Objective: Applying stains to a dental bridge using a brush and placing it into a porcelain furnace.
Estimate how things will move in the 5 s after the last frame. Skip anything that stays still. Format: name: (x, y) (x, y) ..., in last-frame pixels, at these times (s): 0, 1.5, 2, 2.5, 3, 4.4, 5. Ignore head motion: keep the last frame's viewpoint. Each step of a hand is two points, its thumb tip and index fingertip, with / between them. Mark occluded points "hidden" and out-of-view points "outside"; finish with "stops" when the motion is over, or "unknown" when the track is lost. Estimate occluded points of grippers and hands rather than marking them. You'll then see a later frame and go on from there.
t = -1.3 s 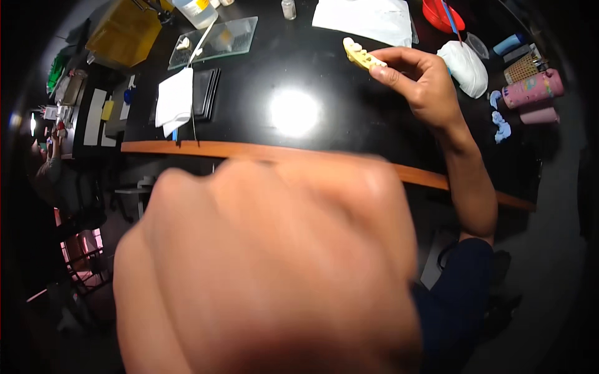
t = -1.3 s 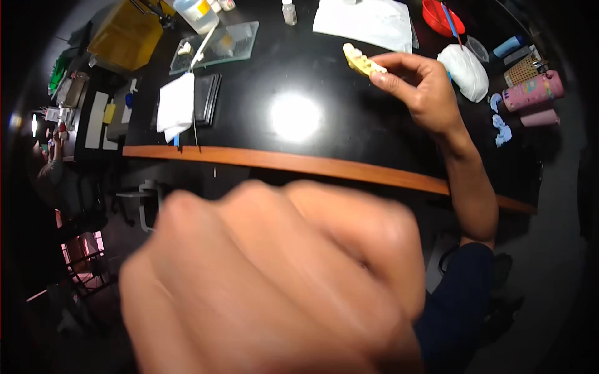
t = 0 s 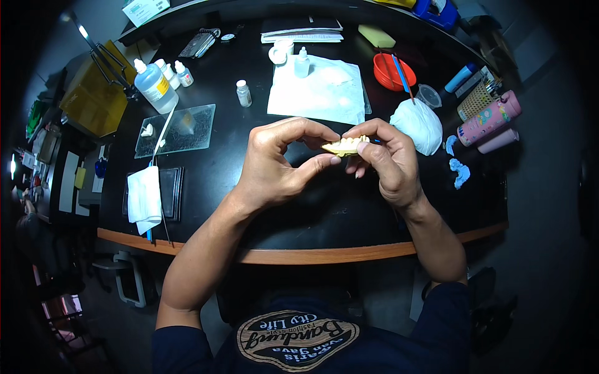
yellow dental model with white bridge: (345, 146) (345, 134) (344, 135) (339, 139) (326, 148) (346, 139) (345, 137)
thin metal probe: (166, 227) (166, 227) (165, 223) (159, 225) hidden (153, 236) (153, 236)
left hand: (333, 159)/(332, 137) (168, 230)/(158, 240) (168, 226)/(166, 236) (161, 224)/(160, 237) (178, 228)/(170, 241) (334, 151)/(334, 129) (332, 152)/(334, 130)
right hand: (360, 141)/(347, 137) (347, 135)/(340, 128) (345, 137)/(339, 129) (341, 142)/(337, 133) (333, 151)/(330, 142) (348, 143)/(348, 129) (347, 143)/(346, 122)

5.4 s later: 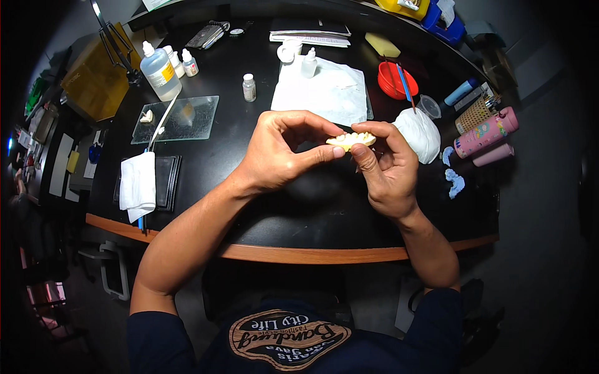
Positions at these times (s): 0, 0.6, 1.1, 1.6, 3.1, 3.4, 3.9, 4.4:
left hand: (338, 151)/(341, 132) (330, 137)/(335, 137) (329, 141)/(336, 138) (331, 141)/(337, 138) (337, 146)/(339, 110) stops
right hand: (353, 147)/(354, 127) (345, 152)/(350, 128) (348, 151)/(351, 127) (354, 147)/(349, 128) (352, 149)/(362, 127) (353, 150)/(364, 134) (351, 153)/(362, 139) (345, 158)/(366, 143)

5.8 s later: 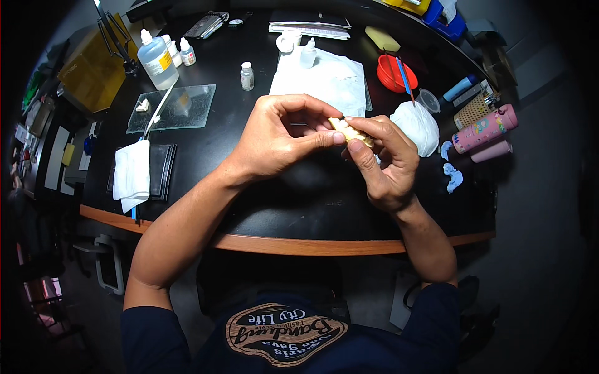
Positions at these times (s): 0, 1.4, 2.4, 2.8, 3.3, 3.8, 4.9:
right hand: (351, 140)/(349, 121) (349, 140)/(364, 112) (349, 141)/(364, 120) (349, 143)/(361, 125) (349, 139)/(363, 121) (348, 132)/(356, 121) (353, 134)/(365, 117)

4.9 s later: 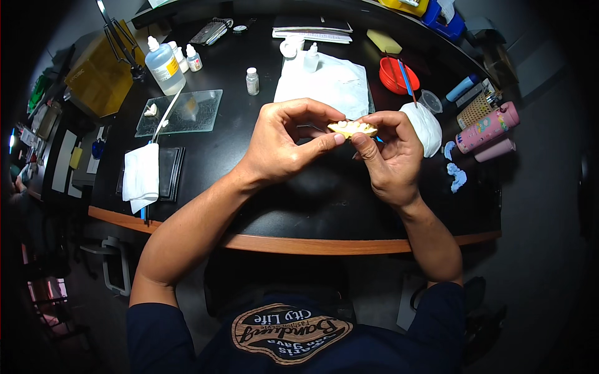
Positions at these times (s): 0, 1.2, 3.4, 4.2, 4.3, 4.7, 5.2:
yellow dental model with white bridge: (352, 128) (352, 129) (335, 111) (335, 114) (335, 114) (345, 121) (347, 125)
flat-handled metal dental tool: hidden hidden (378, 160) (373, 146) (371, 143) (401, 105) (384, 143)
left hand: (341, 137)/(341, 116) (330, 108)/(336, 114) (327, 121)/(329, 105) (328, 121)/(331, 107) (328, 122)/(331, 107) (333, 131)/(337, 112) (337, 136)/(342, 116)
right hand: (355, 136)/(366, 119) (355, 134)/(362, 115) (392, 160)/(397, 158) (381, 152)/(388, 153) (380, 150)/(388, 151) (392, 109)/(397, 109) (352, 138)/(358, 113)

